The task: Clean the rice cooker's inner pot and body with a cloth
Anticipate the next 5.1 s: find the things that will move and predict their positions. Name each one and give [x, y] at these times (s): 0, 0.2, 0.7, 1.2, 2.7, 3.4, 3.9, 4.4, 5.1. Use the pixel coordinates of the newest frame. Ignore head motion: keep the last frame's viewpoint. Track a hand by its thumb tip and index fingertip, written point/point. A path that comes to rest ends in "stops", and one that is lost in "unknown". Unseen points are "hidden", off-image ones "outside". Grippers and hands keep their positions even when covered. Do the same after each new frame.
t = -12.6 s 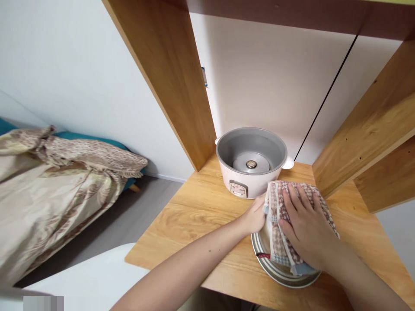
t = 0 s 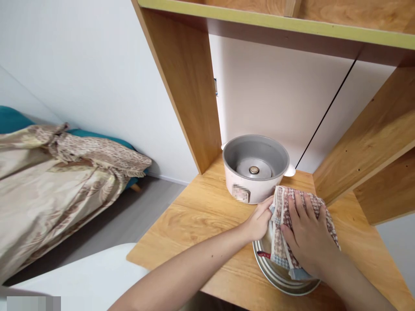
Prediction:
pink checkered cloth: [302, 228] [295, 234] [295, 235] [294, 235] [294, 235] [302, 223] [302, 221] stops
left hand: [276, 205]/[288, 194] [283, 220]/[289, 208] [284, 223]/[288, 205] [285, 225]/[289, 209] unknown
right hand: [286, 222]/[286, 199] [280, 232]/[278, 205] [279, 234]/[277, 206] [279, 234]/[276, 206] [280, 232]/[277, 204] [287, 215]/[287, 195] [288, 210]/[289, 193] stops

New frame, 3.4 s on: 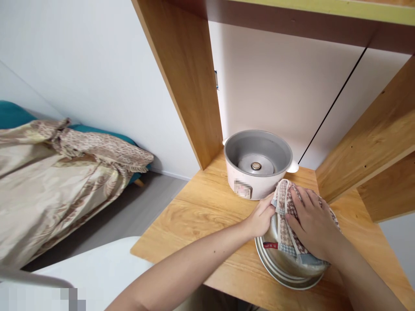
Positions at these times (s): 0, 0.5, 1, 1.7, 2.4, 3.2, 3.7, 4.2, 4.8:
pink checkered cloth: [304, 219] [305, 217] [305, 216] [306, 216] [307, 216] [304, 217] [302, 227] [297, 230] [307, 213]
right hand: [289, 211]/[289, 191] [290, 207]/[291, 190] [291, 205]/[292, 189] [291, 205]/[292, 188] [292, 204]/[296, 187] [290, 207]/[290, 190] [284, 220]/[282, 195] [281, 225]/[280, 198] [293, 201]/[297, 189]

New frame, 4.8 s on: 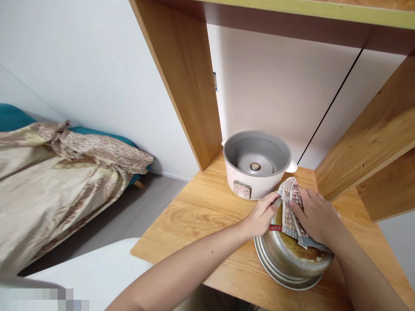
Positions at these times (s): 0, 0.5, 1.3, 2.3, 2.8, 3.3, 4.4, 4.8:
pink checkered cloth: [306, 213] [304, 211] [312, 206] [307, 204] [315, 207] [302, 202] [305, 217] [309, 215]
left hand: [278, 204]/[286, 193] [283, 203]/[293, 201] [285, 194]/[290, 188] [284, 193]/[291, 188] [285, 194]/[291, 189] [285, 195]/[294, 193] [283, 197]/[293, 197] [286, 197]/[292, 194]
right hand: [293, 200]/[296, 189] [293, 199]/[297, 193] [301, 187]/[299, 192] [294, 189]/[295, 192] [304, 190]/[301, 193] [292, 187]/[294, 190] [286, 214]/[290, 193] [290, 213]/[296, 193]

